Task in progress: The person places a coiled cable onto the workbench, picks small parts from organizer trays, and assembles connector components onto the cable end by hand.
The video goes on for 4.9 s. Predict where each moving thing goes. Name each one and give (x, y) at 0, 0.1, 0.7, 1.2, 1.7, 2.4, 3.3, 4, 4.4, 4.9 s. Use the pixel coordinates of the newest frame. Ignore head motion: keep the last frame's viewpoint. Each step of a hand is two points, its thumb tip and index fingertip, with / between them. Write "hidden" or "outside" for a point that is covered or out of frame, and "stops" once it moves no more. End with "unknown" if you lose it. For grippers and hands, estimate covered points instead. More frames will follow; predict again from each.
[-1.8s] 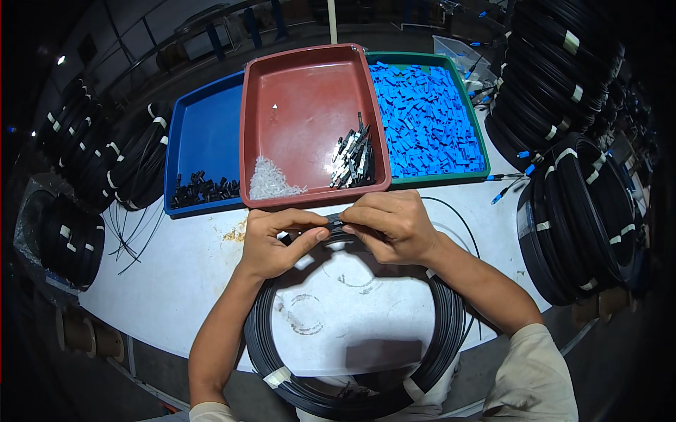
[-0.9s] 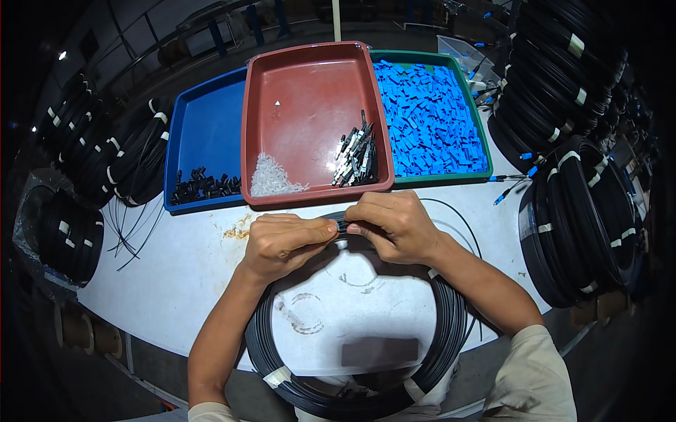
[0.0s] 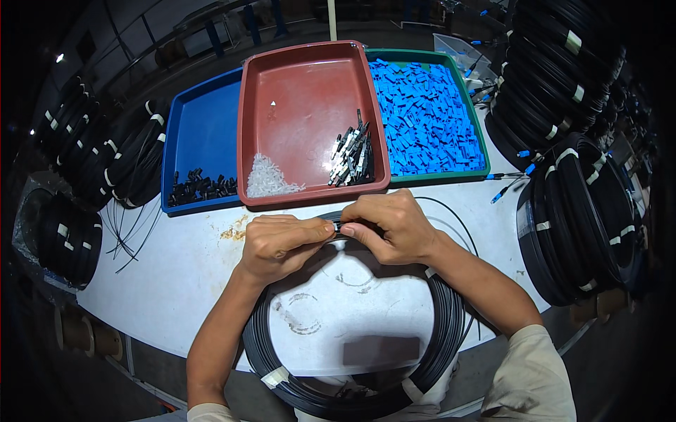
coiled black cable: (353, 318) (352, 317) (353, 317) (354, 317) (352, 318) (351, 317) (349, 313) (342, 303) stops
left hand: (327, 240)/(330, 230) (324, 238)/(327, 228) (324, 238)/(328, 227) (325, 234)/(326, 222) (318, 222)/(314, 213) (322, 231)/(318, 223) (233, 161)/(240, 152) (266, 184)/(278, 180) (257, 181)/(279, 173) (266, 187)/(278, 183)
right hand: (348, 234)/(347, 220) (347, 232)/(346, 220) (346, 232)/(346, 221) (349, 232)/(336, 216) (359, 228)/(336, 215) (358, 233)/(334, 224) (357, 226)/(340, 220) (362, 232)/(346, 225) stops

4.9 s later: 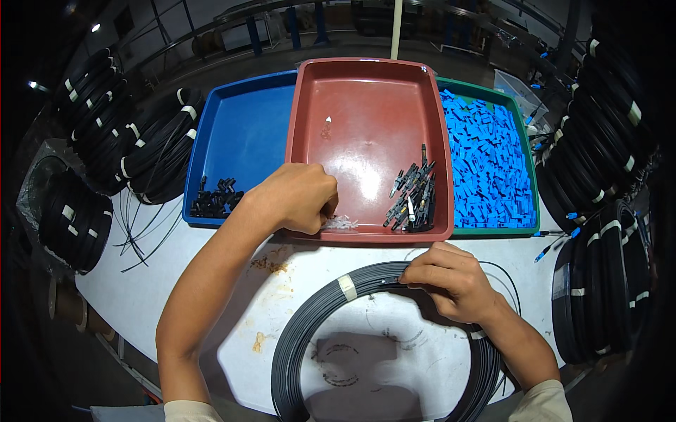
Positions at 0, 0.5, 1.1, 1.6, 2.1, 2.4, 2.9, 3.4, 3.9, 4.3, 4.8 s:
coiled black cable: (386, 357) (386, 357) (388, 357) (387, 357) (388, 357) (387, 357) (389, 366) (391, 372) stops
small clear plastic cap: hidden hidden hidden hidden hidden hidden (337, 204) (364, 256) (378, 266) (379, 268) (381, 272)
left hand: (311, 216)/(324, 212) (314, 210)/(327, 207) (327, 207)/(332, 202) (329, 210)/(327, 207) (349, 216)/(352, 214) (337, 217)/(343, 215) (328, 208)/(330, 202) (355, 263)/(354, 251) (371, 274)/(368, 261) (371, 274)/(367, 264) (371, 276)/(369, 269)
right hand: (417, 284)/(404, 278) (415, 285)/(403, 278) (413, 285)/(402, 279) (411, 286)/(403, 280) (413, 286)/(403, 279) (410, 286)/(400, 279) (412, 267)/(404, 262) (414, 266)/(406, 259) (419, 279)/(409, 271) stops

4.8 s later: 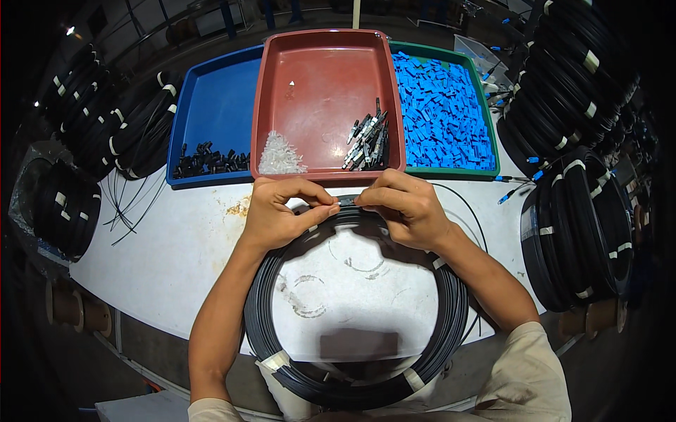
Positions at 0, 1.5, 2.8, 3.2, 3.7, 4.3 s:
coiled black cable: (356, 304) (355, 302) (353, 302) (360, 301) (353, 303) (366, 295)
left hand: (331, 209)/(328, 201) (334, 236)/(334, 214) (330, 232)/(337, 221) (335, 236)/(330, 215) (295, 187)/(300, 170) (430, 149)/(436, 141)
right hand: (374, 209)/(362, 201) (365, 217)/(368, 204) (367, 220)/(373, 211) (356, 220)/(357, 209) (336, 226)/(340, 213) (338, 234)/(344, 222)

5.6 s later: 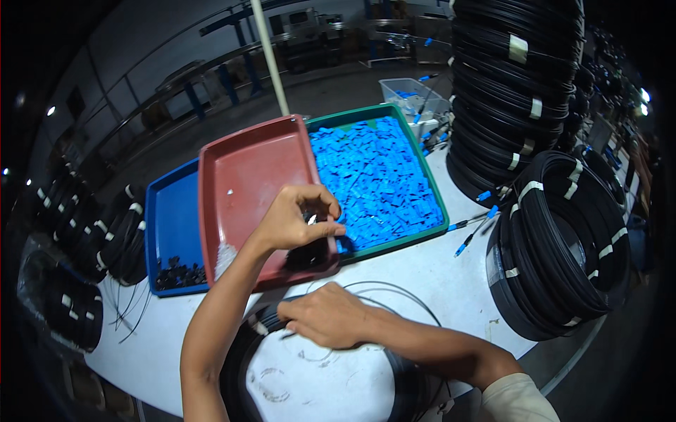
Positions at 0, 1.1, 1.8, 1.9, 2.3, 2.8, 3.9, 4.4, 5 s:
coiled black cable: (320, 375) (311, 384) (313, 386) (313, 386) (310, 389) (309, 389) (310, 388) (311, 386) (315, 383)
blue connector housing: (338, 223) (231, 297) hidden hidden hidden hidden hidden hidden (223, 287)
left hand: (339, 231)/(331, 220) (241, 307)/(238, 297) (270, 312)/(267, 301) (269, 312)/(266, 301) (265, 315)/(264, 309) (269, 318)/(265, 317) (269, 315)/(265, 310) (235, 294)/(238, 279) (220, 289)/(225, 277)
right hand: (291, 329)/(291, 318) (300, 318)/(297, 310) (299, 312)/(290, 299) (299, 315)/(285, 302) (298, 330)/(277, 316) (298, 336)/(278, 323) (295, 333)/(279, 317) (295, 302)/(290, 288) (296, 300)/(292, 289)

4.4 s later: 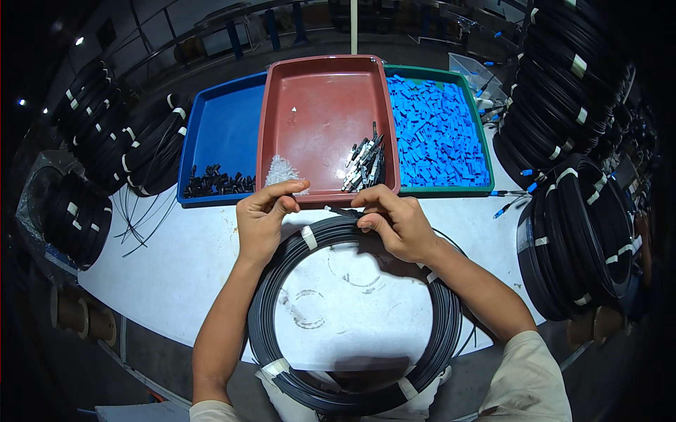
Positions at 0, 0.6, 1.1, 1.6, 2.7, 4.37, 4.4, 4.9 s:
coiled black cable: (355, 314) (355, 313) (355, 315) (355, 315) (355, 316) (373, 300) (372, 299) (367, 302)
blue connector housing: hidden (283, 192) (309, 204) (320, 215) (330, 231) hidden hidden hidden
left hand: (298, 200)/(302, 186) (281, 193)/(286, 183) (309, 215)/(304, 197) (321, 226)/(316, 209) (331, 239)/(332, 224) (388, 115)/(397, 113) (388, 114)/(398, 112) (405, 108)/(404, 103)
right hand: (360, 219)/(358, 204) (357, 219)/(356, 207) (358, 219)/(358, 207) (361, 221)/(361, 209) (353, 237)/(352, 224) (342, 250)/(350, 244) (342, 251)/(350, 245) (350, 246)/(347, 237)

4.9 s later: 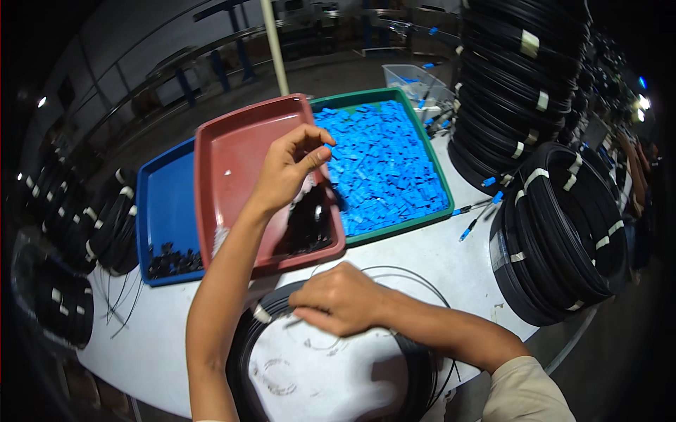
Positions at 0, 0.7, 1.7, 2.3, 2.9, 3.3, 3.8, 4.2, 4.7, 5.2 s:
coiled black cable: (331, 364) (323, 375) (318, 376) (321, 377) stops
blue connector housing: (327, 148) (254, 268) (262, 291) (284, 299) (285, 308) (287, 310) (281, 305) (287, 313) (281, 308) hidden
left hand: (330, 153)/(329, 146) (253, 278)/(246, 264) (263, 295)/(223, 249) (281, 307)/(260, 266) (288, 311)/(280, 280) (291, 313)/(284, 285) (286, 311)/(279, 281) (289, 314)/(286, 285) (289, 314)/(286, 288) (289, 310)/(290, 300)
right hand: (301, 314)/(297, 304) (306, 292)/(304, 280) (309, 283)/(304, 275) (305, 297)/(301, 285) (311, 300)/(311, 293) (306, 305)/(309, 299) (303, 303)/(304, 293) (305, 307)/(307, 299) (304, 306)/(306, 297) (299, 312)/(300, 295)

